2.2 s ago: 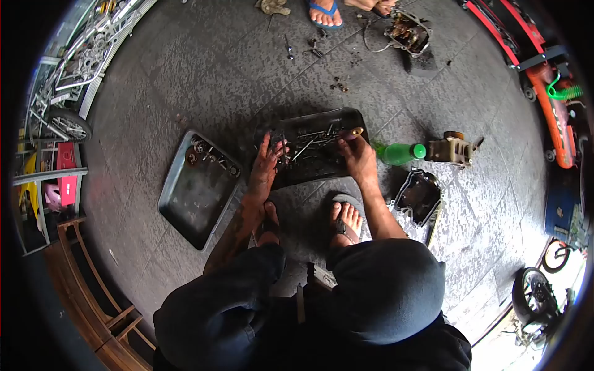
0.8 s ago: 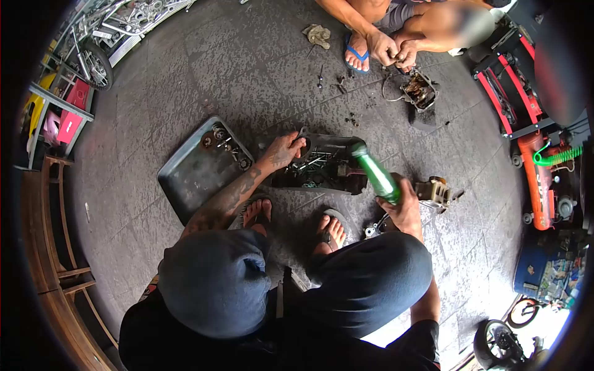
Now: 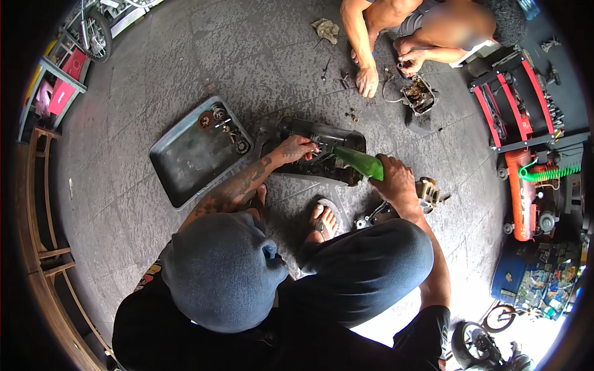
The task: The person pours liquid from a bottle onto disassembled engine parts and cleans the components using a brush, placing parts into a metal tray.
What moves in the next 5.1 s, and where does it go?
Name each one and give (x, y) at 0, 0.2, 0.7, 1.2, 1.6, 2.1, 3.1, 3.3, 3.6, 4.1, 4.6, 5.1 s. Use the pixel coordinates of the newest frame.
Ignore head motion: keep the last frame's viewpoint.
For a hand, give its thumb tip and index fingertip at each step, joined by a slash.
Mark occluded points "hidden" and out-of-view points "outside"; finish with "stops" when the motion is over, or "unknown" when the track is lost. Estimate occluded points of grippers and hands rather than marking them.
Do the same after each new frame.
green plastic bottle: (363, 163) (364, 161) (367, 165) (367, 165) (358, 163) (352, 169) (372, 163) (371, 166) (371, 161) (361, 170) (360, 174) (369, 172)
thin metal cylinder gasket: (318, 147) (319, 147) (320, 148) (320, 145) (316, 149) (315, 148) (317, 145) (316, 145) (317, 146) (313, 143) (307, 136) (311, 146)
left hand: (316, 145)/(316, 152) (316, 145)/(317, 153) (313, 141)/(315, 149) (309, 134)/(317, 142) (309, 139)/(317, 147) (307, 137)/(316, 142) (301, 135)/(311, 141) (301, 133)/(311, 140) (301, 134)/(310, 141) (299, 131)/(309, 138) (303, 129)/(310, 136) (311, 148)/(314, 150)
right hand: (374, 181)/(379, 157) (374, 179)/(380, 156) (378, 183)/(383, 160) (378, 184)/(384, 162) (369, 179)/(375, 156) (364, 186)/(368, 159) (381, 179)/(389, 162) (380, 183)/(388, 165) (380, 178)/(388, 160) (372, 187)/(376, 166) (370, 190)/(376, 166) (381, 191)/(386, 168)

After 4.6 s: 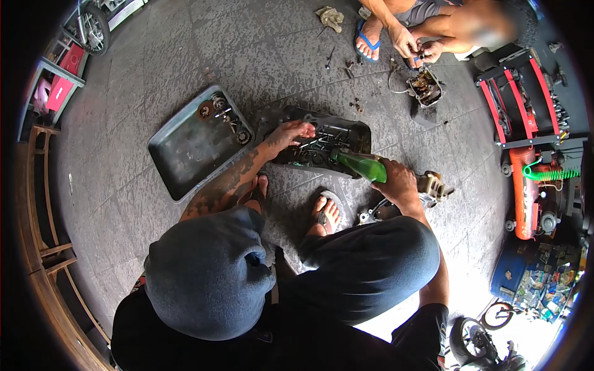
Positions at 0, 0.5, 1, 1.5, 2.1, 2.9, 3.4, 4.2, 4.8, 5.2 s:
green plastic bottle: (365, 167) (374, 166) (369, 170) (371, 158) (366, 150) (370, 151) (370, 149) (363, 140) (351, 133) (355, 142)
thin metal cylinder gasket: (311, 126) (314, 137) (319, 146) (316, 144) (316, 140) stops
left hand: (306, 120)/(314, 127) (314, 139)/(317, 141) (315, 164)/(314, 155) (310, 165)/(314, 157) (309, 164)/(314, 158) (305, 163)/(309, 156) stops
right hand: (375, 184)/(381, 159) (386, 185)/(392, 162) (382, 188)/(384, 162) (385, 175)/(388, 154) (380, 163)/(383, 146) (382, 165)/(387, 146) (382, 164)/(388, 146) (374, 155)/(380, 137) (364, 150)/(369, 129) (364, 155)/(372, 135)

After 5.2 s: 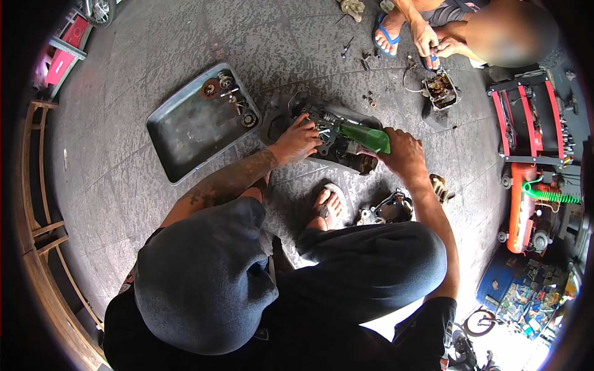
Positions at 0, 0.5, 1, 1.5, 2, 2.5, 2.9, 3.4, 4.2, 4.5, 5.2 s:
green plastic bottle: (368, 138) (376, 155) (381, 157) (380, 157) (364, 156) (365, 167) (360, 162) (360, 161) (364, 147) (364, 151) (386, 188)
thin metal cylinder gasket: (323, 130) (326, 130) (327, 130) (332, 125) (326, 130) (331, 122) (335, 120) (322, 130) (325, 137) (324, 133) (322, 140)
left hand: (314, 152)/(318, 146) (322, 150)/(322, 140) (335, 150)/(332, 141) (331, 124)/(336, 127) (322, 120)/(331, 124) (322, 116)/(330, 119) (321, 118)/(329, 121) (317, 122)/(323, 129) (320, 123)/(326, 130) (320, 123)/(326, 130) (322, 153)/(321, 140)
right hand: (376, 153)/(387, 134) (392, 174)/(396, 151) (399, 175)/(402, 151) (387, 180)/(397, 153) (373, 176)/(383, 149) (370, 187)/(381, 162) (365, 186)/(378, 163) (365, 183)/(380, 163) (372, 169)/(385, 145) (368, 173)/(383, 151) (368, 189)/(389, 191)

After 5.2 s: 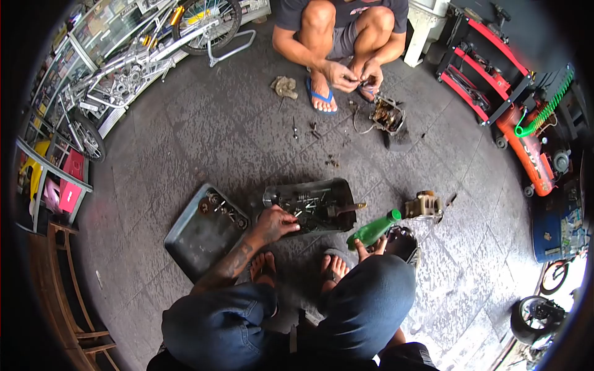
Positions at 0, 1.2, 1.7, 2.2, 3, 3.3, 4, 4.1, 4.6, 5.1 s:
green plastic bottle: (373, 231) (376, 232) (381, 231) (378, 231) (379, 227) (374, 226) (383, 225) (386, 220) (379, 206) (377, 204)
thin metal cylinder gasket: (295, 219) (196, 239) (198, 233) (184, 231) (181, 218) stops
left hand: (298, 229)/(295, 219) (206, 244)/(203, 241) (208, 240)/(204, 236) (190, 230)/(184, 228) (173, 211)/(171, 207) (174, 212)/(172, 208) (247, 228)/(247, 220) (274, 237)/(275, 227) (295, 243)/(297, 237) (290, 247)/(294, 242)
right hand: (356, 239)/(378, 231) (368, 238)/(389, 231) (369, 238)/(391, 231) (367, 237)/(388, 231) (368, 234)/(390, 228) (365, 234)/(387, 227) (370, 231)/(392, 226) (373, 225)/(395, 219) (367, 214)/(386, 208) (361, 235)/(370, 226)

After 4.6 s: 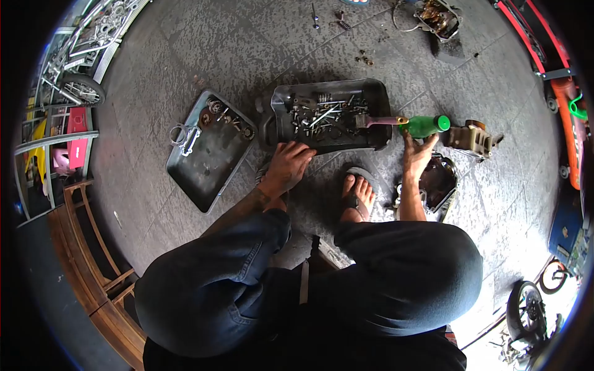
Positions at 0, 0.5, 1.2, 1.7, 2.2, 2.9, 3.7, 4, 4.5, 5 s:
paintbrush with wooden handle: (378, 121) (378, 121) (378, 118) (378, 104) (386, 111) (378, 98) stops
metal valve spring: (324, 97) (324, 97) hidden hidden hidden (297, 103) (268, 106) (268, 110) (291, 110) (307, 134)
metal valve spring: hidden hidden hidden hidden hidden hidden (355, 127) (359, 131) (346, 128) (320, 150)
left hand: (311, 160)/(315, 152) (305, 165)/(309, 158) (313, 152)/(308, 154) (323, 151)/(329, 148) (317, 107)/(321, 92) (295, 103)/(304, 97) (264, 111)/(276, 106) (259, 116)/(276, 113) (288, 122)/(297, 116) (309, 148)/(316, 135)
right hand: (405, 131)/(430, 129) (396, 160)/(408, 149) (373, 116)/(372, 107) (366, 103)/(367, 97) (389, 113)/(399, 102) (376, 132)/(370, 116) (359, 132)/(356, 119) (368, 128)/(372, 118) (354, 128)/(352, 118) (318, 157)/(314, 141)

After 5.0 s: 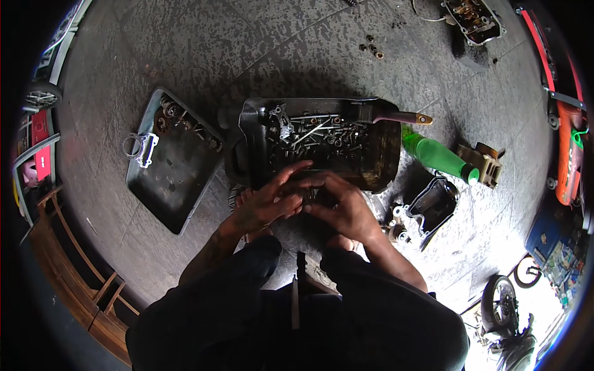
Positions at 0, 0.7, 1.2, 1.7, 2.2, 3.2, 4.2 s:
paintbrush with wooden handle: (392, 115) (392, 115) (392, 115) (392, 115) (387, 102) (420, 160) (362, 146)
metal valve spring: (302, 193) (297, 189) (280, 183) (262, 177) (258, 171) (309, 140) (299, 135)
metal valve spring: (314, 196) (320, 180) hidden hidden hidden hidden hidden
left hand: (300, 197)/(307, 166) (297, 176)/(313, 182) (270, 160)/(293, 166) (254, 151)/(266, 163) (251, 141)/(265, 153) (319, 143)/(320, 133) (308, 138)/(300, 122)
right hand: (311, 206)/(306, 183) (328, 187)/(326, 162) (296, 221)/(291, 171) (374, 175)/(375, 155) (359, 112)/(380, 101) (406, 156)/(402, 151) (350, 152)/(350, 142)

